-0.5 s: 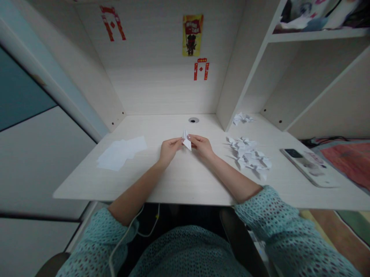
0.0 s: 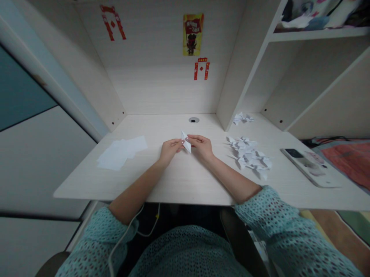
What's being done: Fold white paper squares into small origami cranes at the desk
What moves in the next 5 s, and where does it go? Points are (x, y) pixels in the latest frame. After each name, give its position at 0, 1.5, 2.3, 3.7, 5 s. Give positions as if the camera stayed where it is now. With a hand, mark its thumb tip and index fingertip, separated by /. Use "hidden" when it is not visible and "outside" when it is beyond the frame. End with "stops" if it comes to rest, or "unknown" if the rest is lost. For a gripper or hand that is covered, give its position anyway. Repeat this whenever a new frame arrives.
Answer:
partly folded white origami paper: (186, 142) (180, 141) stops
left hand: (185, 141)/(185, 141) (177, 135)/(178, 137) (173, 134)/(176, 135) (179, 135)/(182, 139) (179, 136)/(181, 140)
right hand: (187, 138)/(187, 137) (183, 142)/(181, 146) (180, 147)/(180, 150) stops

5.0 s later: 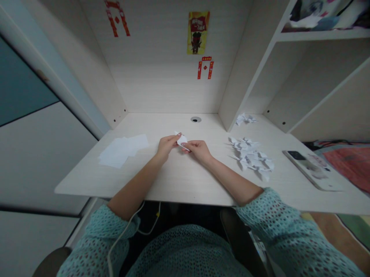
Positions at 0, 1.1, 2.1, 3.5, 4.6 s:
left hand: (181, 135)/(183, 140) (181, 135)/(182, 136) (179, 133)/(182, 136) (182, 135)/(184, 138) (181, 135)/(184, 130)
right hand: (182, 144)/(182, 147) (181, 147)/(180, 144) (185, 144)/(184, 137) (188, 140)/(188, 137) (187, 141)/(188, 143)

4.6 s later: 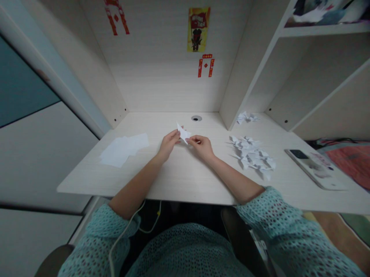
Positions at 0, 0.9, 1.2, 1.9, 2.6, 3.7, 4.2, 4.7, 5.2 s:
left hand: (181, 133)/(184, 129) (185, 138)/(183, 127) (184, 137)/(182, 127) (187, 138)/(188, 132) (188, 143)/(188, 132) (185, 139)/(185, 134) (187, 140)/(187, 133) (187, 140)/(187, 135) (186, 138)/(189, 136)
right hand: (187, 140)/(188, 142) (189, 138)/(189, 142) (189, 137)/(190, 136) (191, 140)/(187, 134) (192, 137)/(191, 136) (191, 138)/(189, 133) (188, 140)/(188, 134) stops

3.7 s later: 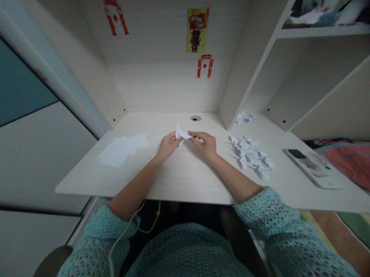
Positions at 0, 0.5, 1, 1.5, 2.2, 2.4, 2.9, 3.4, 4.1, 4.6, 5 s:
partly folded white origami paper: (182, 135) (182, 135) (182, 135) (182, 134) (182, 134) (182, 134) (186, 136) (187, 135) (188, 138) (187, 141) (188, 141)

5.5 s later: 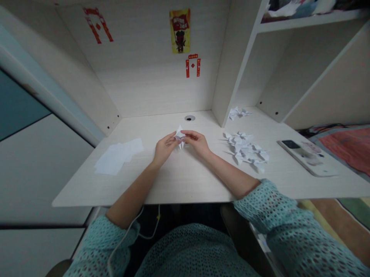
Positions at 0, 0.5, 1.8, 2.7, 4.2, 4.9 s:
partly folded white origami paper: (180, 136) (180, 138) (178, 138) (181, 142) (178, 145) (177, 144)
left hand: (180, 141)/(177, 132) (180, 141)/(181, 139) (176, 138)/(176, 139) (180, 140)/(180, 141) (179, 140)/(180, 140) (174, 137)/(175, 139)
right hand: (182, 139)/(181, 133) (181, 141)/(178, 136) (181, 139)/(180, 137) (182, 139)/(182, 136) (176, 144)/(184, 150) (174, 146)/(181, 151)

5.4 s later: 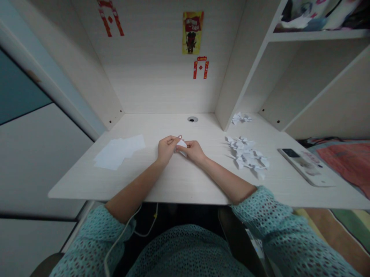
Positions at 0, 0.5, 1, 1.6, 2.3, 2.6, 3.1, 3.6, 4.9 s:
partly folded white origami paper: (182, 143) (177, 141) (174, 141) (172, 141) (181, 145) (183, 143) (180, 143) (184, 133) (184, 136)
left hand: (181, 136)/(181, 142) (174, 133)/(175, 136) (170, 132)/(171, 137) (167, 130)/(169, 133) (181, 136)/(181, 138) (183, 139)/(183, 141) (179, 138)/(180, 141) (181, 136)/(179, 132) (181, 140)/(182, 136)
right hand: (176, 146)/(177, 151) (175, 146)/(174, 147) (176, 145)/(174, 147) (175, 146)/(172, 146) (182, 141)/(182, 143) (186, 138)/(185, 140) (183, 142)/(181, 141) (187, 137)/(185, 134) (185, 140)/(183, 136)

